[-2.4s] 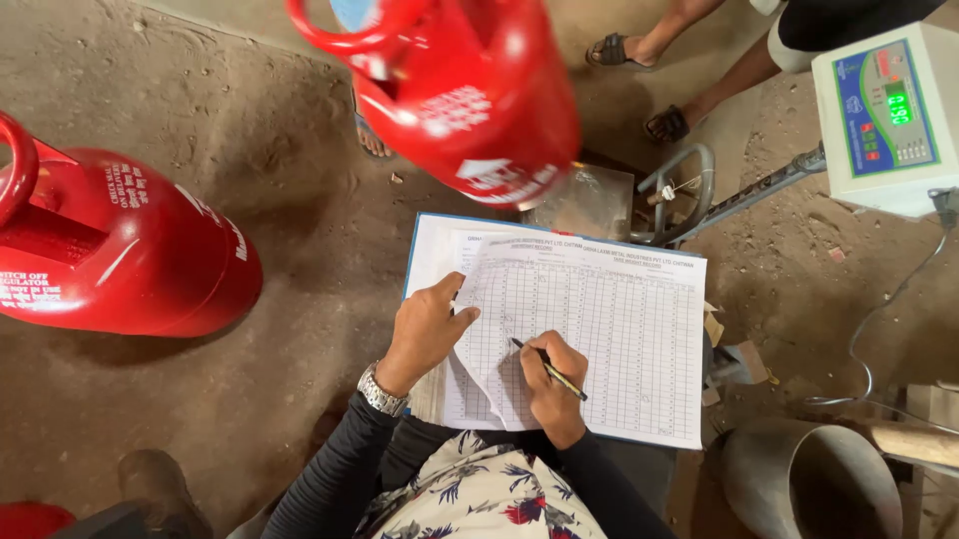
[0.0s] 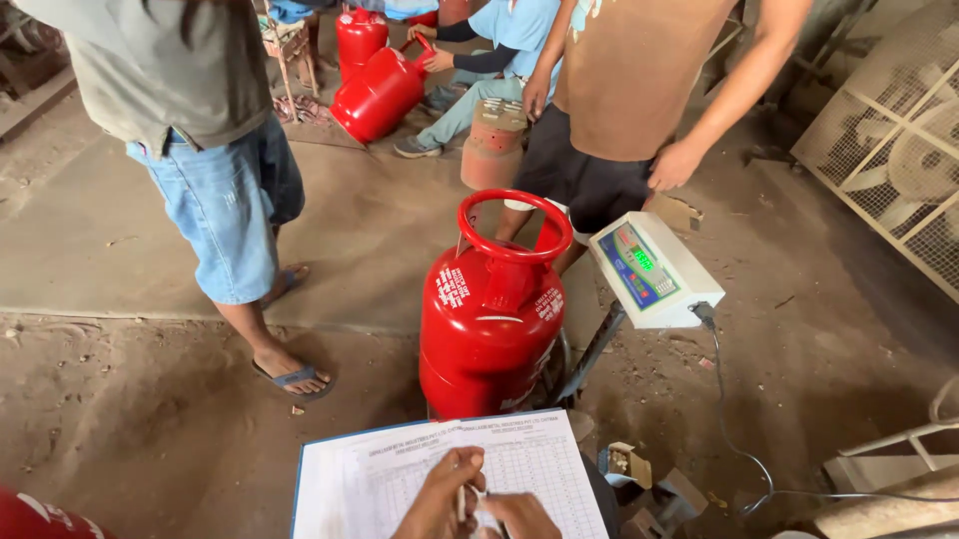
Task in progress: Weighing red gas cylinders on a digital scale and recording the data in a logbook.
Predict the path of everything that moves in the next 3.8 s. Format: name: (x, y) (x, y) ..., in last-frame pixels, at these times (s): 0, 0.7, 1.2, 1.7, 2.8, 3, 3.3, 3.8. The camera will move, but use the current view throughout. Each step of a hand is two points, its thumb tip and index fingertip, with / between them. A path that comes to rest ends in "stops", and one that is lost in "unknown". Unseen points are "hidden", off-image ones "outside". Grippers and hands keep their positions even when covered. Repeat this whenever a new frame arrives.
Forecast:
black and gold pen: (460, 494) hidden hidden hidden outside outside outside outside
small white chalk piece: (482, 496) (531, 383) (519, 277) hidden hidden hidden hidden hidden
left hand: (483, 467)/(482, 462) (469, 484)/(473, 487) unknown
right hand: (484, 532)/(480, 506) (534, 395)/(533, 381) (521, 282)/(521, 278) (475, 429)/(472, 423) outside (553, 526)/(561, 518) outside/(522, 513) outside

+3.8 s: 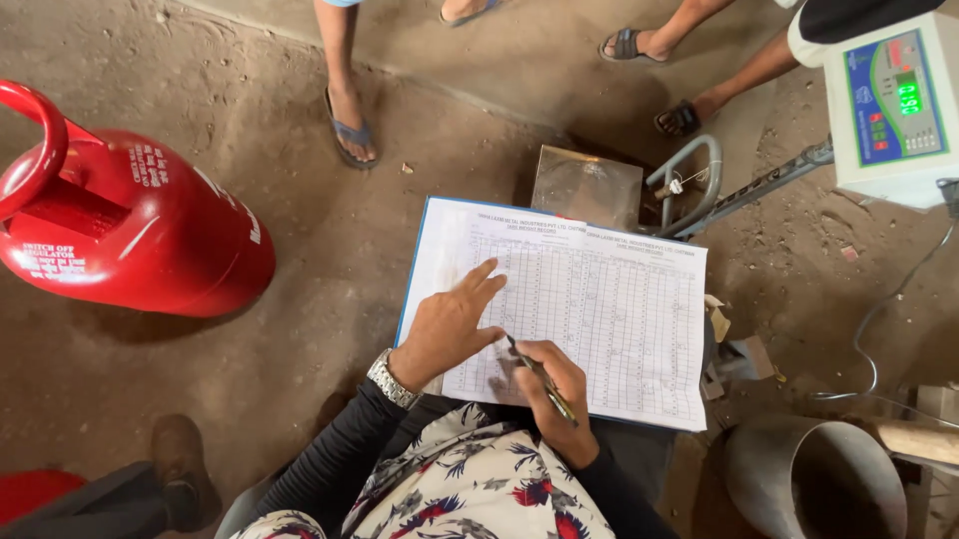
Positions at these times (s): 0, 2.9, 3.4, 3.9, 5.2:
black and gold pen: (545, 383) hidden hidden (552, 295) (571, 297)
blue-covered paper logbook: (554, 311) (621, 288) stops
left hand: (500, 335)/(500, 278) (755, 45)/(724, 39) (736, 18)/(723, 14) (572, 257)/(579, 259) (599, 293)/(592, 305)

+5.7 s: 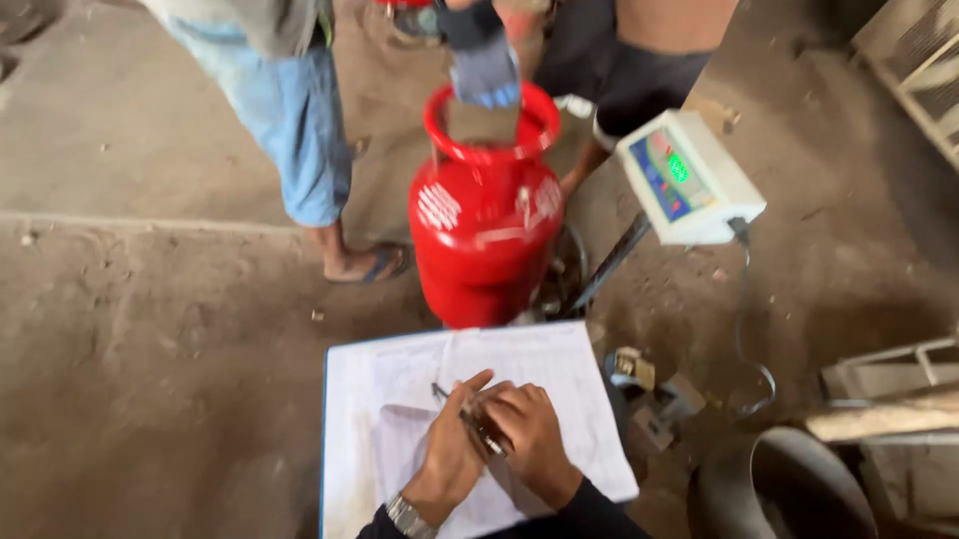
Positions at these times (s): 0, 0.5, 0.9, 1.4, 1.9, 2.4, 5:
black and gold pen: (468, 418) (531, 474) (462, 458) (461, 464) (460, 459) (467, 456) (493, 391)
blue-covered paper logbook: (472, 427) (467, 438) (447, 432) (433, 426) (428, 423) (429, 424) (394, 439)
left hand: (455, 390)/(492, 379) (425, 418)/(407, 376) (391, 437)/(352, 384) (398, 454)/(359, 389) (398, 452)/(358, 389) (398, 456)/(355, 393) (484, 394)/(490, 384)
right hand: (488, 423)/(482, 405) (515, 466)/(518, 460) (434, 448)/(438, 449) (431, 447)/(436, 451) (434, 442)/(437, 447) (441, 438)/(444, 447) unknown

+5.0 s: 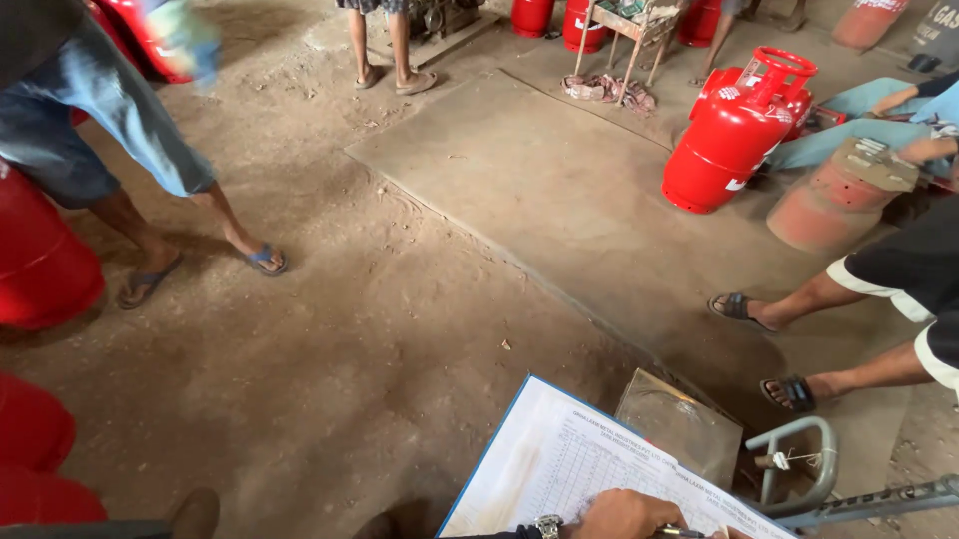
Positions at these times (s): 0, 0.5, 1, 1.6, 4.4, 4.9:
black and gold pen: (677, 532) (679, 533) (616, 468) hidden (642, 524) outside
small white chalk piece: hidden hidden hidden hidden outside (834, 436)
left hand: (666, 527)/(677, 523) (678, 537)/(678, 526) (632, 471)/(641, 474) (637, 324)/(647, 308) (671, 533)/outside outside

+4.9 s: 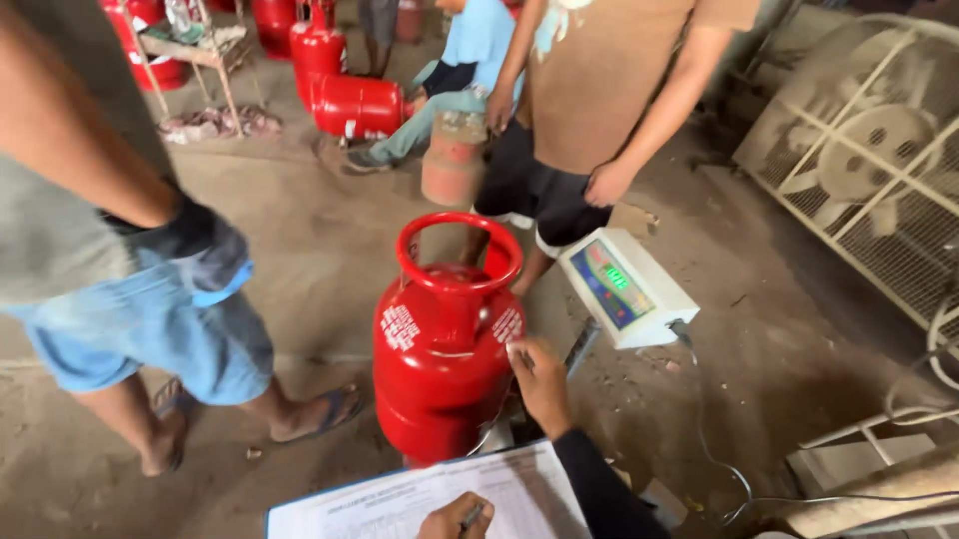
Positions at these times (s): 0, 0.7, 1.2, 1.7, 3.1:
black and gold pen: (470, 518) (465, 518) outside (551, 527) (553, 514)
blue-covered paper logbook: (427, 506) (427, 506) (427, 506) outside outside
small white chalk piece: (511, 347) (479, 369) hidden hidden hidden
left hand: (483, 503)/(483, 504) (483, 506)/(484, 510) outside outside/(446, 516) outside/(446, 520)
right hand: (509, 352)/(510, 347) (489, 368)/(490, 364) outside (538, 523)/(534, 508) (536, 500)/(537, 505)

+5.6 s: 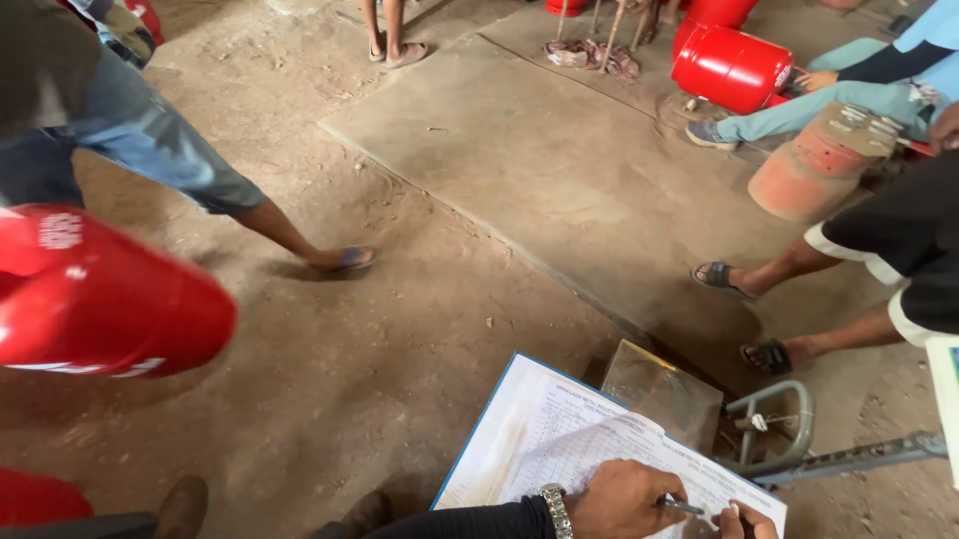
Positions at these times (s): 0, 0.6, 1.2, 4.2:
black and gold pen: (683, 508) (639, 468) hidden (655, 499)
left hand: (684, 518)/(676, 504) (666, 476)/(659, 485) (672, 302)/(678, 262) (680, 507)/(676, 519)
right hand: (731, 505)/(733, 503) (663, 527)/(664, 515) (584, 532)/(591, 525) outside/(663, 537)

